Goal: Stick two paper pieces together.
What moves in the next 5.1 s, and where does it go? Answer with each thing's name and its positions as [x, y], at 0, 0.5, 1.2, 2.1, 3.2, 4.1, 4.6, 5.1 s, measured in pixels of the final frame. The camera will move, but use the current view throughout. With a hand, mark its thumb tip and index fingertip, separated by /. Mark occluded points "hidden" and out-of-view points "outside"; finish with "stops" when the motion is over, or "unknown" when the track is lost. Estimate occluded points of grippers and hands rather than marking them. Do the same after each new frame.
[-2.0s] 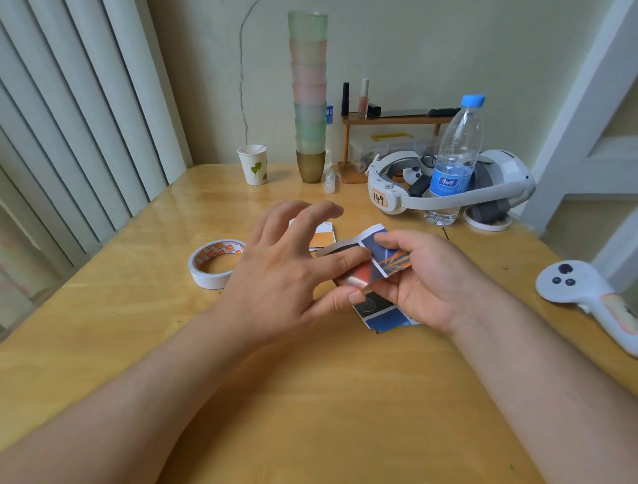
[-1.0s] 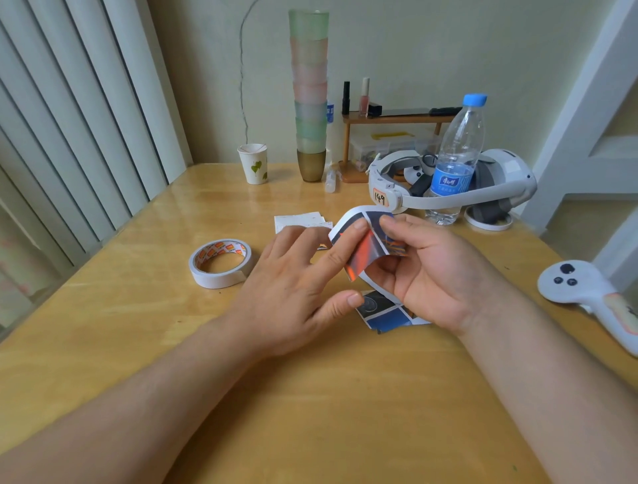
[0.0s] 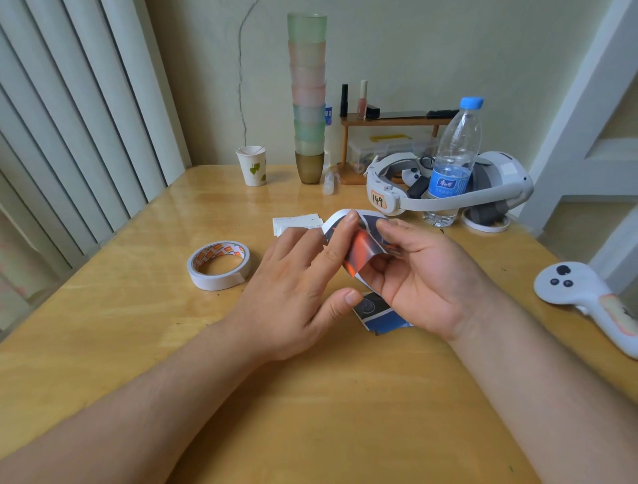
red and blue printed paper piece: [361, 242] [357, 248] [343, 249] [331, 247] [332, 251] [308, 244] hidden hidden
white paper piece with faint print: [379, 290] [379, 290] [379, 290] [377, 275] [378, 223] [344, 256] [349, 257] [341, 260]
left hand: [353, 283]/[343, 209] [354, 287]/[339, 206] [317, 249]/[321, 272] [309, 247]/[313, 274] [307, 252]/[311, 246] [315, 254]/[328, 248] [311, 255]/[335, 245] [311, 250]/[332, 247]
right hand: [374, 223]/[352, 221] [368, 231]/[340, 227] [389, 221]/[375, 230] [372, 287]/[397, 269] [402, 221]/[407, 207] [371, 246]/[368, 246] stops

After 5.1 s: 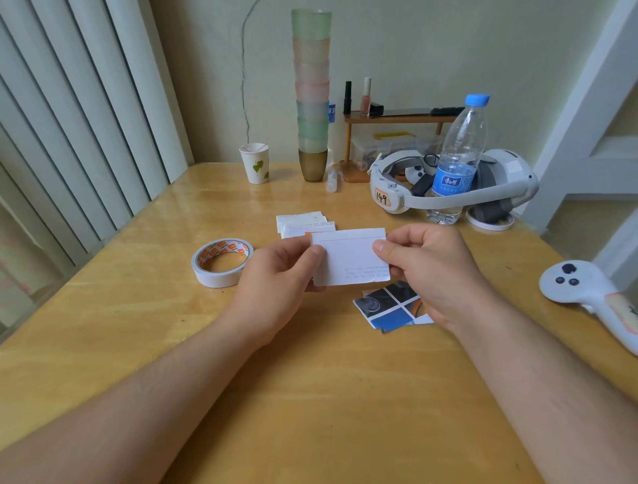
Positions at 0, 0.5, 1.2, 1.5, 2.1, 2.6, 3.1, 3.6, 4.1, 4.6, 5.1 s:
white paper piece with faint print: [350, 257] [349, 255] [350, 253] [354, 253] [348, 255] [342, 258] [342, 255] [344, 279] [340, 267] [344, 277] [343, 262]
left hand: [316, 247]/[337, 244] [317, 250]/[331, 245] [318, 247]/[332, 239] [319, 247]/[335, 241] [337, 256]/[345, 250] [330, 260]/[343, 251] [338, 256]/[343, 253] [333, 269]/[340, 269] [340, 259]/[345, 256] [345, 260]/[349, 259] [347, 255]/[320, 230]
right hand: [374, 244]/[377, 247] [373, 242]/[377, 240] [369, 248]/[379, 223] [354, 253]/[354, 240] [349, 256]/[339, 244] [341, 263]/[338, 252] [348, 252]/[345, 255] [351, 278]/[368, 291] [341, 269]/[338, 268] [343, 264]/[344, 266] [348, 257]/[346, 251]

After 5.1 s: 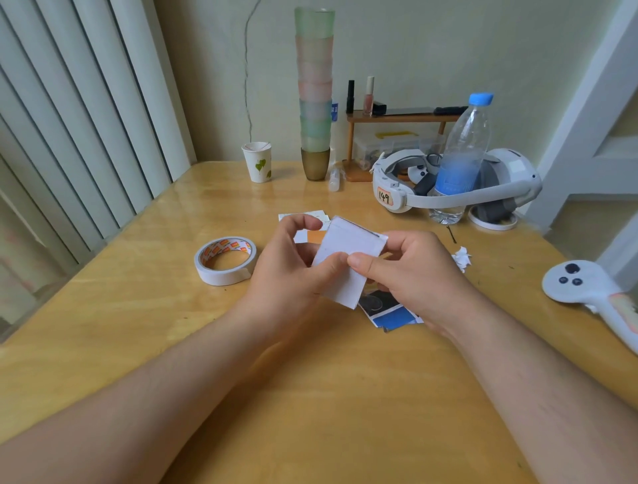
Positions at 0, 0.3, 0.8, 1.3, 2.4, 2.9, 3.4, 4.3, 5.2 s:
white paper piece with faint print: [346, 260] [355, 284] [349, 257] [350, 271] [351, 264] [357, 271] [355, 260] [352, 263] [339, 253]
left hand: [350, 253]/[323, 228] [354, 279]/[341, 244] [347, 260]/[358, 253] [347, 266]/[353, 261] [340, 256]/[348, 258] [345, 257]/[352, 270] [344, 262]/[353, 258] [342, 268]/[351, 256] [315, 260]/[326, 240]
right hand: [351, 256]/[349, 249] [355, 279]/[359, 284] [357, 254]/[349, 250] [351, 266]/[351, 260] [352, 255]/[349, 247] [351, 255]/[357, 261] [353, 256]/[351, 248] [355, 261]/[343, 251] [366, 262]/[357, 251]

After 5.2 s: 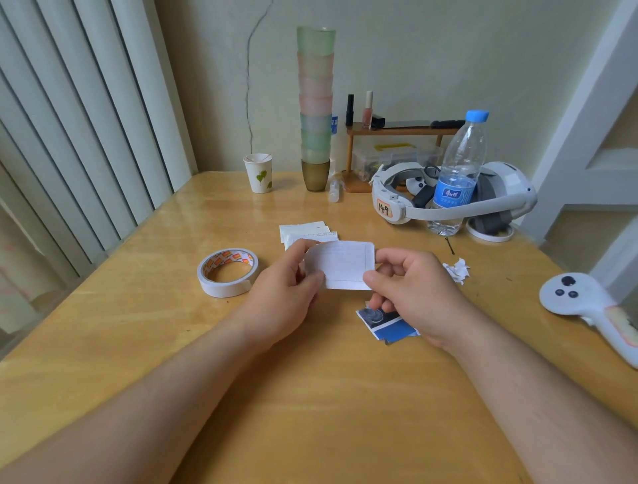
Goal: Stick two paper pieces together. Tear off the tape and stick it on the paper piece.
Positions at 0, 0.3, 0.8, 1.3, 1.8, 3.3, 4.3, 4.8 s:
white paper piece with faint print: [341, 265] [329, 243] [310, 233] [309, 245] [309, 245] [300, 241] stops
white tape roll with orange core: [227, 272] [227, 272] [227, 272] [227, 272] [227, 272] [343, 255] [330, 252] [323, 251]
left hand: [317, 273]/[328, 253] [307, 248]/[300, 257] [285, 248]/[290, 237] [307, 270]/[291, 277] [317, 273]/[295, 275] [342, 289]/[350, 254] [340, 275]/[343, 242] [335, 272]/[341, 255]
right hand: [367, 275]/[359, 264] [359, 250]/[358, 252] [333, 235]/[333, 242] [336, 243]/[333, 249] [336, 243]/[340, 254] [350, 264]/[349, 228] [360, 261]/[356, 252] [353, 264]/[350, 266]

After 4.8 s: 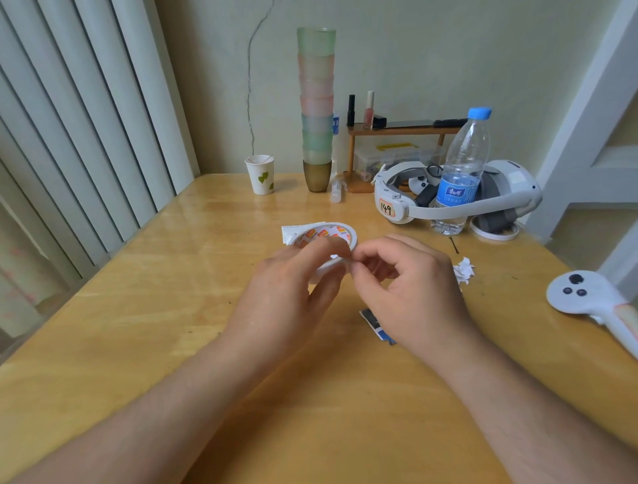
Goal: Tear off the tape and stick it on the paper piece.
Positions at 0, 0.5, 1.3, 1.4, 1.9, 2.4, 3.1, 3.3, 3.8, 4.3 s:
white tape roll with orange core: [325, 250] [330, 255] [327, 264] [327, 265] [322, 253] [303, 241] [237, 280] [222, 289] stops
small piece of double-sided tape: hidden hidden hidden hidden hidden hidden [359, 253] [350, 255] [349, 247] [345, 242]
left hand: [337, 271]/[344, 254] [339, 265]/[341, 260] [346, 263]/[348, 264] [346, 262]/[349, 263] [341, 249]/[343, 257] [298, 223]/[302, 231] [282, 269]/[282, 271] [332, 275]/[351, 242] [340, 280]/[363, 247] [335, 271]/[355, 245]
right hand: [356, 263]/[353, 265] [354, 260]/[353, 262] [367, 259]/[355, 264] [368, 259]/[352, 261] [365, 255]/[354, 258] [341, 268]/[338, 270] [360, 252]/[359, 245] [350, 255]/[349, 248] [350, 250]/[352, 243] [359, 245]/[351, 233]

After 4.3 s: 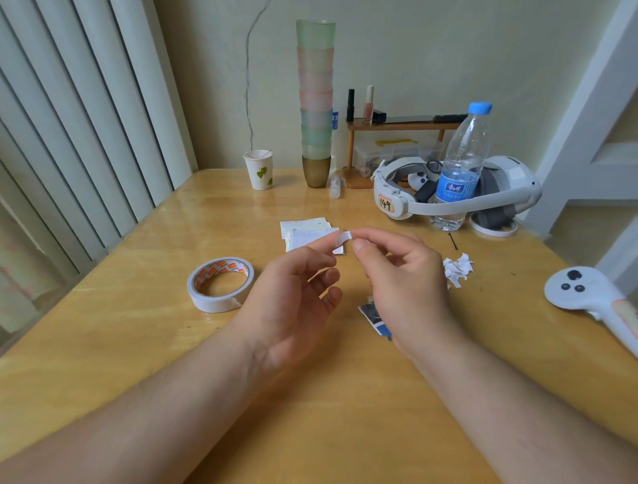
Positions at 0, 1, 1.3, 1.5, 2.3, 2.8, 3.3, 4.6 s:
small piece of double-sided tape: [344, 237] [351, 253] [350, 254] [351, 255] [351, 250] [354, 253] [358, 250] [360, 247]
left hand: [334, 266]/[354, 240] [335, 272]/[367, 254] [336, 274]/[367, 260] [335, 273]/[366, 259] [318, 238]/[363, 257] [328, 248]/[372, 255] [330, 278]/[374, 254] [321, 272]/[372, 256]
right hand: [358, 240]/[351, 228] [356, 243]/[356, 236] [350, 249]/[357, 231] [352, 247]/[359, 226] [362, 245]/[364, 239] [359, 256]/[360, 254] [370, 251]/[367, 256] [386, 238]/[384, 244]

